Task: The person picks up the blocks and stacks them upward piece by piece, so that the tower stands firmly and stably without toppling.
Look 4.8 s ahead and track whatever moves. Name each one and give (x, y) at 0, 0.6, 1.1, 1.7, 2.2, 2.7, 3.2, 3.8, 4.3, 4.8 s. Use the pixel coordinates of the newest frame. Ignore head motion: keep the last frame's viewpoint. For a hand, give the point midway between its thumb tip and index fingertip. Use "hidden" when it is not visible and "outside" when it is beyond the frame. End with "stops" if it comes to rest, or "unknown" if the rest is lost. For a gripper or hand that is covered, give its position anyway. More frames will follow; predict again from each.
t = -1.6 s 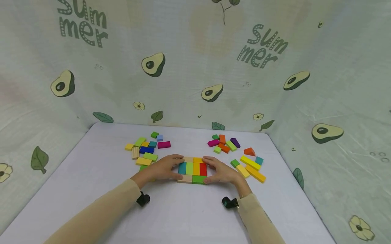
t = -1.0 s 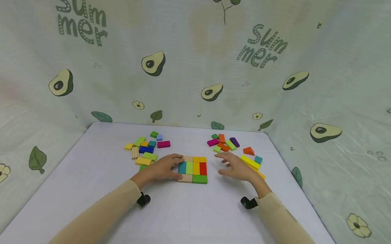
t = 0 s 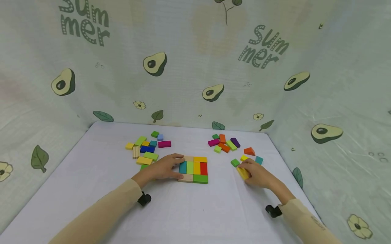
pale yellow rectangular block: (243, 173) (232, 174) (204, 165) stops
right hand: (243, 177) (231, 176) (202, 168) stops

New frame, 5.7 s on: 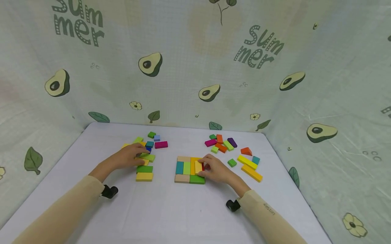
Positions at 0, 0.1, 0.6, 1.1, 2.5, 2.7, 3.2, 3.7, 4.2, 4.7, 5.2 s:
pale yellow rectangular block: (144, 162) (144, 162) (136, 166) (135, 167) (184, 166) stops
long golden orange block: (252, 173) (252, 173) (252, 173) (252, 173) (252, 173) (252, 173) (252, 173) (252, 173) (250, 171) (249, 172) (204, 162)
left hand: (146, 160) (144, 161) (137, 171) (136, 170) (186, 170) stops
right hand: (198, 169) (198, 169) (198, 169) (198, 169) (198, 169) (198, 169) (199, 169) (201, 167) (250, 172) (255, 176) (212, 166)

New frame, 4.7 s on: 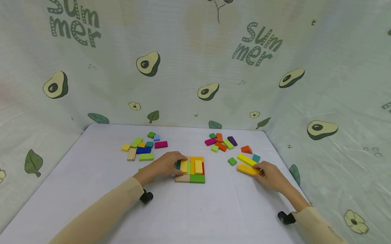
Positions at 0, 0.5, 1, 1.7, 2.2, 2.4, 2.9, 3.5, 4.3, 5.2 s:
long golden orange block: (249, 171) (204, 161) (194, 161) stops
long bright yellow block: (247, 160) (247, 160) (247, 160) (247, 160) (247, 160) (247, 160) (247, 160) (247, 160) (242, 159) (194, 168)
right hand: (255, 174) (212, 165) (199, 164) (196, 163) (197, 164) (197, 163) (201, 163) (250, 162) (249, 164) (200, 171)

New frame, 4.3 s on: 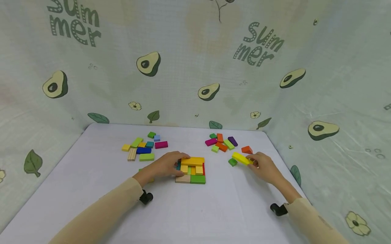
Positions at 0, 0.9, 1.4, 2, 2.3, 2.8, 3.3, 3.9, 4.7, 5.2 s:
long bright yellow block: (243, 159) (195, 169) stops
right hand: (249, 164) (200, 172) (200, 169) stops

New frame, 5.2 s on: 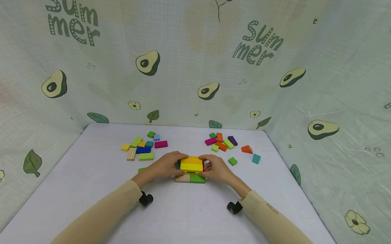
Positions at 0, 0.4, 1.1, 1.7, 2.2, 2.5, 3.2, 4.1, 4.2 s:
orange rectangular block: (222, 146) (222, 146) (222, 146) (221, 146) (222, 148) (222, 152) (222, 156) (197, 162) (196, 162)
right hand: (199, 168) (198, 168) (199, 167) (222, 149) (221, 150) (221, 153) (222, 157) (196, 164) (196, 164)

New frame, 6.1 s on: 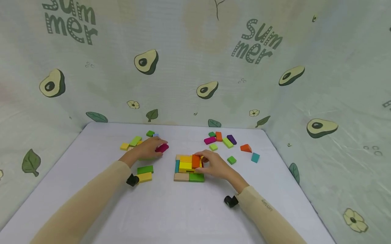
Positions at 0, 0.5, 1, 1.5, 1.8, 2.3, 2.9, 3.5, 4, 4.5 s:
magenta rectangular block: (162, 148) (164, 153) (176, 154) (187, 160) stops
left hand: (164, 150) (165, 156) (177, 158) (189, 163) stops
right hand: (195, 164) (195, 164) (195, 164) (195, 164) (195, 164) (195, 164) (194, 164) (205, 156) (228, 142) (231, 147)

